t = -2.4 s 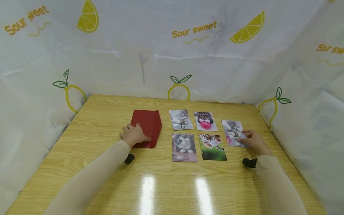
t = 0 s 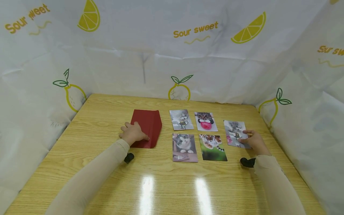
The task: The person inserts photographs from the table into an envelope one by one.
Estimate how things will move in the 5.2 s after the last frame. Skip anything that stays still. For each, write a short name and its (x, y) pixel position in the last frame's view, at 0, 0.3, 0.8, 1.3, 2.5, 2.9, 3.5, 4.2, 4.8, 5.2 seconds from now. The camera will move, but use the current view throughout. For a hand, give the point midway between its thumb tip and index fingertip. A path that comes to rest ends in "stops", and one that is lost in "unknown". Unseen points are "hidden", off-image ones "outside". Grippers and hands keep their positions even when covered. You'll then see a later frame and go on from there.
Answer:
gray cartoon photo with a pink corner: (236, 134) (237, 134) (237, 134) (236, 134) (241, 129) (236, 116) (205, 109) (179, 118) (169, 122) (169, 122)
right hand: (246, 137) (246, 137) (247, 137) (247, 137) (253, 131) (248, 118) (218, 114) (193, 123) (183, 125) (181, 125)

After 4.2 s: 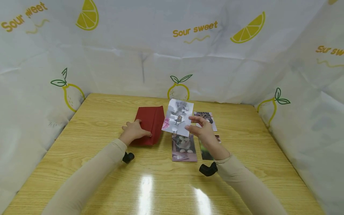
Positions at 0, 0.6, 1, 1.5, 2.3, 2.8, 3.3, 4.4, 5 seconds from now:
gray cartoon photo with a pink corner: (178, 118) (168, 122) (168, 122) (168, 121) (166, 122) (164, 124) (162, 124) (161, 123) (160, 123)
right hand: (193, 123) (182, 125) (181, 125) (179, 124) (176, 125) (174, 126) (172, 125) (171, 120) (169, 121)

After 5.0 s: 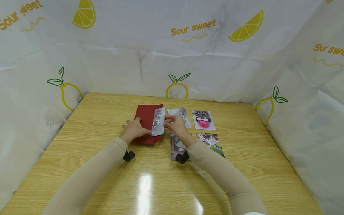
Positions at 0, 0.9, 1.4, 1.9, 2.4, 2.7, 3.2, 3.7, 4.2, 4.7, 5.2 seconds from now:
right hand: (167, 120) (163, 123) (162, 124) (161, 124) (161, 124) (162, 122) (172, 115) (201, 118) (223, 125) (224, 133) (220, 138)

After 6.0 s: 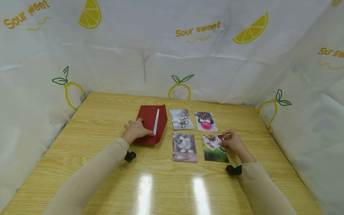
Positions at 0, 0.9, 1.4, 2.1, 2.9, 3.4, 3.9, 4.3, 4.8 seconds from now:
gray cartoon photo with a pink corner: (156, 122) (156, 122) (157, 122) (157, 122) (158, 122) (159, 119) (159, 120) (159, 118) (160, 115)
tiger cub photo with green background: (215, 148) (218, 141) (213, 131) (192, 124) (175, 121) (170, 122) stops
right hand: (225, 140) (232, 131) (230, 123) (210, 117) (191, 113) (185, 114) (185, 114) (183, 114) (182, 114)

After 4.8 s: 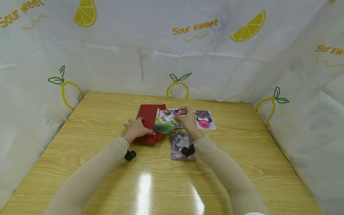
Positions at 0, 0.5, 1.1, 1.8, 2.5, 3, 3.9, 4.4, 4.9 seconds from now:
tiger cub photo with green background: (166, 122) (165, 122) (164, 124) (163, 125) (160, 125) (160, 127) stops
right hand: (180, 113) (180, 113) (177, 114) (173, 116) (169, 117) (168, 121) (164, 124) stops

